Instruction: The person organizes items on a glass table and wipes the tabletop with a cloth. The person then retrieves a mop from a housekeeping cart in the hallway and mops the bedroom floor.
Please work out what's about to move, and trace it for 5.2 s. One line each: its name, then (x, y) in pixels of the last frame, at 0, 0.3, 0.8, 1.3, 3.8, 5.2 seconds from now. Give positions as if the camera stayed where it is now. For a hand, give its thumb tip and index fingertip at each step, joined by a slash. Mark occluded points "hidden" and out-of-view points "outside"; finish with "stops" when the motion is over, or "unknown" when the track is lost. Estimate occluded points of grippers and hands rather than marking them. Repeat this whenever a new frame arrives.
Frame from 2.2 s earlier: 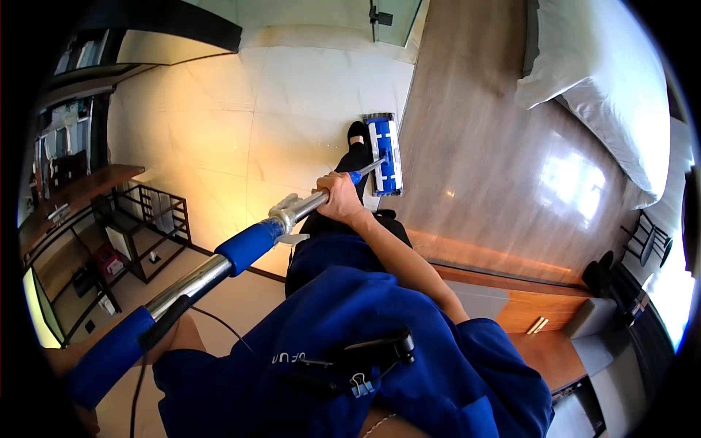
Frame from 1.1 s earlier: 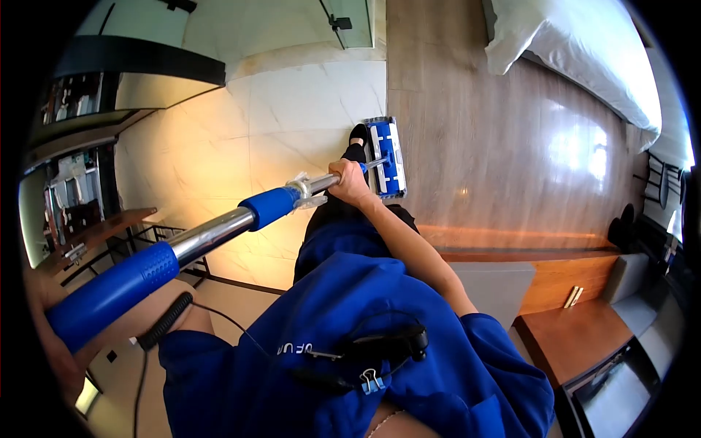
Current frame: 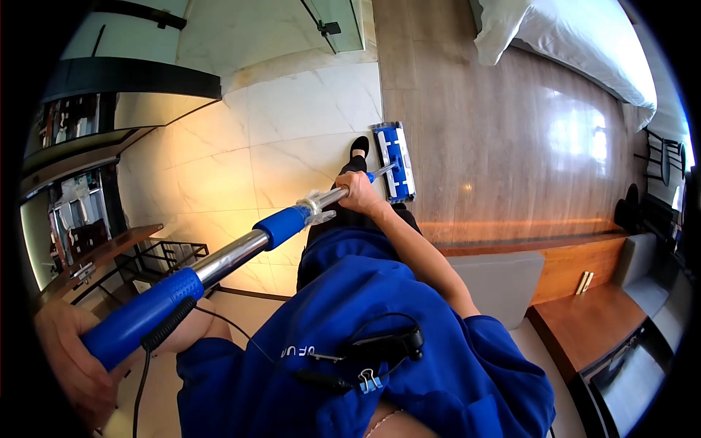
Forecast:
blue flat mop with metal pole: (331, 197) (346, 204) (339, 170) (358, 182) (674, 204) hidden
right hand: (341, 194)/(344, 190) (348, 194)/(351, 190) (344, 187)/(346, 185) (351, 190)/(356, 188) (638, 187)/(638, 189) (676, 134)/(676, 135)

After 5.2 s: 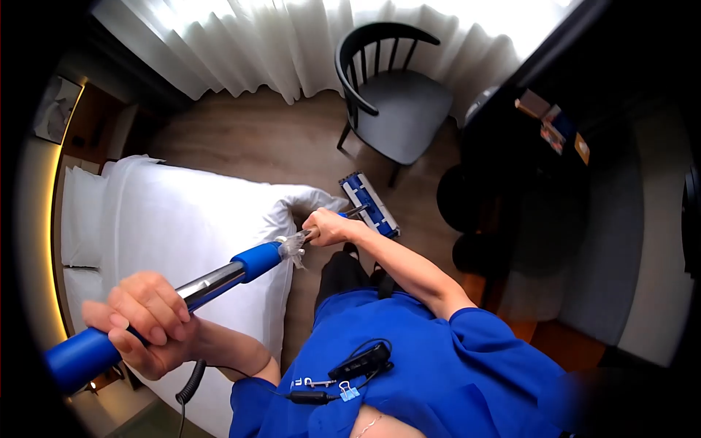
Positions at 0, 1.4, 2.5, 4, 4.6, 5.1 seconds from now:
blue flat mop with metal pole: (302, 237) (238, 29) (217, 0) (427, 37) (381, 33) (343, 32)
black spindle-back chair: (396, 104) (368, 112) (313, 188) hidden hidden (349, 136)
left hand: (123, 342)/(124, 326) outside outside outside unknown
right hand: (316, 239)/(318, 234) (316, 93)/(319, 110) (291, 172)/(290, 173) (428, 78)/(430, 79) unknown

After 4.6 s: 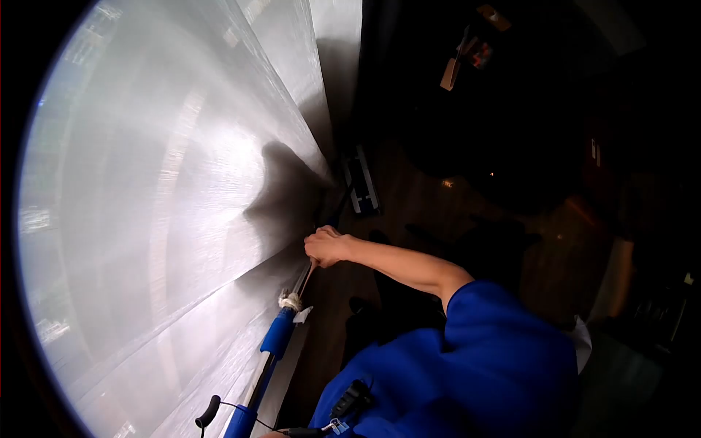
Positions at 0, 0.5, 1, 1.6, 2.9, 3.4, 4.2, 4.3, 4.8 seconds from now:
blue flat mop with metal pole: (335, 208) (320, 268) (316, 280) (319, 301) hidden (298, 280) (334, 271) (333, 272) (324, 312)

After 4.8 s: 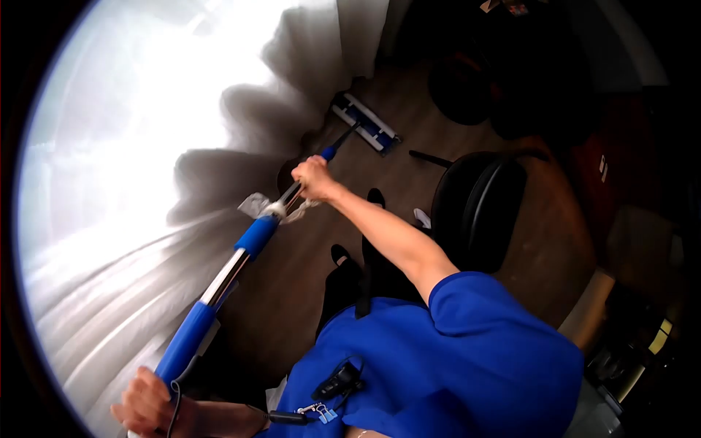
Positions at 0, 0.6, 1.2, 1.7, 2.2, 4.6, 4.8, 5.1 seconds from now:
blue flat mop with metal pole: (289, 196) (389, 84) (416, 108) (520, 112) (528, 55) hidden (340, 235) (333, 185)
black spindle-back chair: (479, 210) (479, 210) (544, 150) (572, 170) (579, 153) hidden (530, 82) (488, 33)
right hand: (299, 186)/(302, 180) (486, 92)/(488, 76) (560, 163)/(557, 147) (569, 190)/(580, 170) (454, 66)/(464, 71) unknown

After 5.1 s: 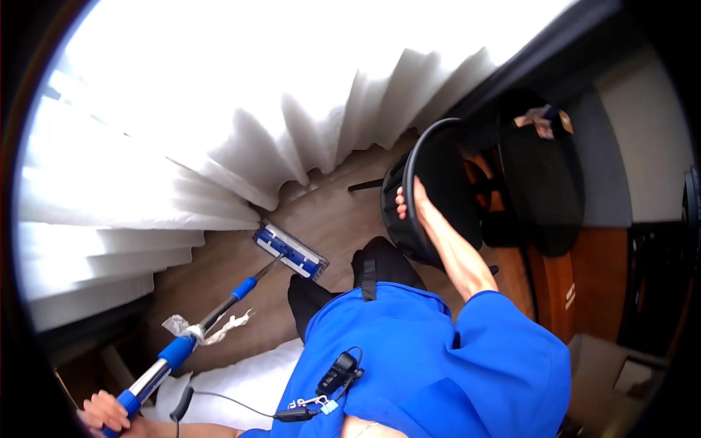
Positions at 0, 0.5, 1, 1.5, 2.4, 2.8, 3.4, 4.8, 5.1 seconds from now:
blue flat mop with metal pole: (216, 314) (180, 309) (154, 341) (119, 378) (113, 363) (122, 377) (139, 382) (104, 400) (100, 407)
black spindle-back chair: (429, 199) (406, 184) (92, 315) stops
right hand: (414, 175)/(400, 194) (377, 145)/(383, 145) (208, 313)/(215, 307) (156, 347)/(157, 343) (133, 343)/(133, 345) (146, 362)/(144, 364) (156, 374)/(154, 375) (120, 384)/(121, 385) unknown

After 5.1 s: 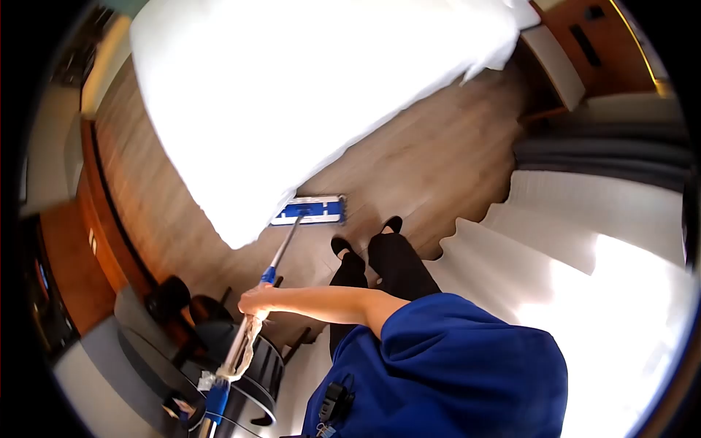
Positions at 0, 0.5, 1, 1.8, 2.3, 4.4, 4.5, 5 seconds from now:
blue flat mop with metal pole: (292, 268) (576, 34) (557, 75) (499, 245) (451, 281) (262, 124) (262, 142) (232, 211)

